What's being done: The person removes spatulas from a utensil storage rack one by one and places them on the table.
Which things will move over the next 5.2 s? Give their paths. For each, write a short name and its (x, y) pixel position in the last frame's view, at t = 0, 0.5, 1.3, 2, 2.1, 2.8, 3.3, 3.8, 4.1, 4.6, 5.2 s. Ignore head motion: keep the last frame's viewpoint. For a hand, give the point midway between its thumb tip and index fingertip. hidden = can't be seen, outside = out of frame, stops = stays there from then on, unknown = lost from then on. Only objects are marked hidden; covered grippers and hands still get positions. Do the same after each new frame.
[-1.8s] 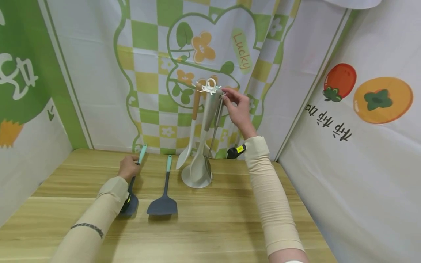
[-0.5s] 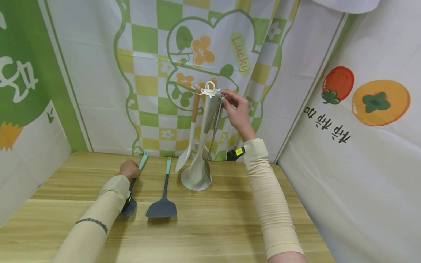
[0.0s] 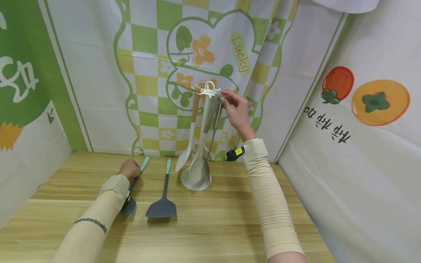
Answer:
left hand: (134, 174) (137, 169) (163, 138) (182, 125) (182, 125) (188, 122) (188, 123) (186, 123) stops

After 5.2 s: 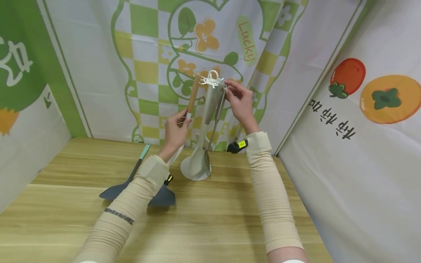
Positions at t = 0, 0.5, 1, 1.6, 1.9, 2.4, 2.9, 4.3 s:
white spatula with wooden handle: (185, 125) (178, 124) (170, 124) (158, 126) (153, 127) (143, 129) (136, 132) (114, 140)
left hand: (184, 113) (176, 112) (167, 112) (156, 112) (150, 114) (141, 113) (135, 116) (113, 125)

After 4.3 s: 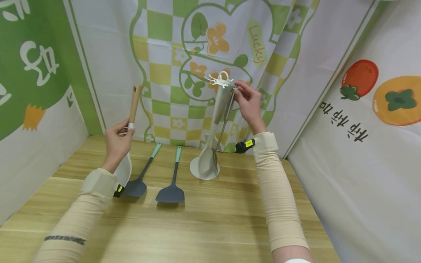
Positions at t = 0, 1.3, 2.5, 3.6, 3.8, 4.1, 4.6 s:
white spatula with wooden handle: (129, 137) (112, 144) (109, 149) (110, 151) stops
left hand: (128, 123) (110, 131) (108, 136) (108, 139) (108, 140) (107, 141) (107, 144)

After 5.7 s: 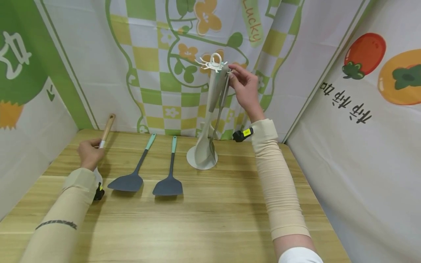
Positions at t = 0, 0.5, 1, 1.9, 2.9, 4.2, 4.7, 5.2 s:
white spatula with wooden handle: (99, 152) (99, 157) (99, 157) (99, 159) (93, 168) stops
left hand: (99, 144) (103, 147) (103, 149) (103, 151) (133, 105) (198, 70) stops
right hand: (223, 72) (223, 72) (223, 72) (223, 72) (232, 73) (219, 97) stops

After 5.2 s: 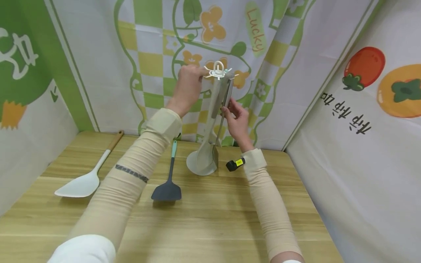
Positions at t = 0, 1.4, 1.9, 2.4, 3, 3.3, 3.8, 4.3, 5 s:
stainless steel spatula: (221, 124) (226, 124) (228, 125) (231, 129) (234, 135) (235, 138) (236, 146) (234, 151) (233, 158)
right hand: (220, 103) (226, 101) (228, 103) (230, 106) (231, 109) (233, 111) (232, 115) (228, 121) (228, 126)

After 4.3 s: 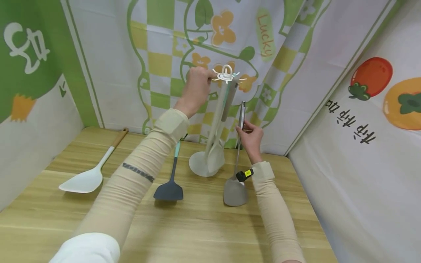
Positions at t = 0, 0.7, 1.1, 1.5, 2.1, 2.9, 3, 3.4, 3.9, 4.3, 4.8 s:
stainless steel spatula: (238, 153) (236, 161) (238, 165) (239, 169) (237, 177) (236, 181) (236, 182) (236, 184) (236, 186) stops
right hand: (233, 123) (233, 129) (233, 133) (233, 138) (231, 146) (230, 151) (230, 152) (228, 155) (227, 159) stops

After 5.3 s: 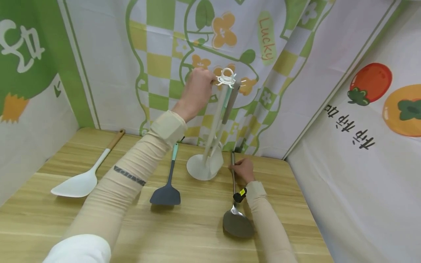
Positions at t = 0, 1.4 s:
right hand: (226, 166) (229, 154)

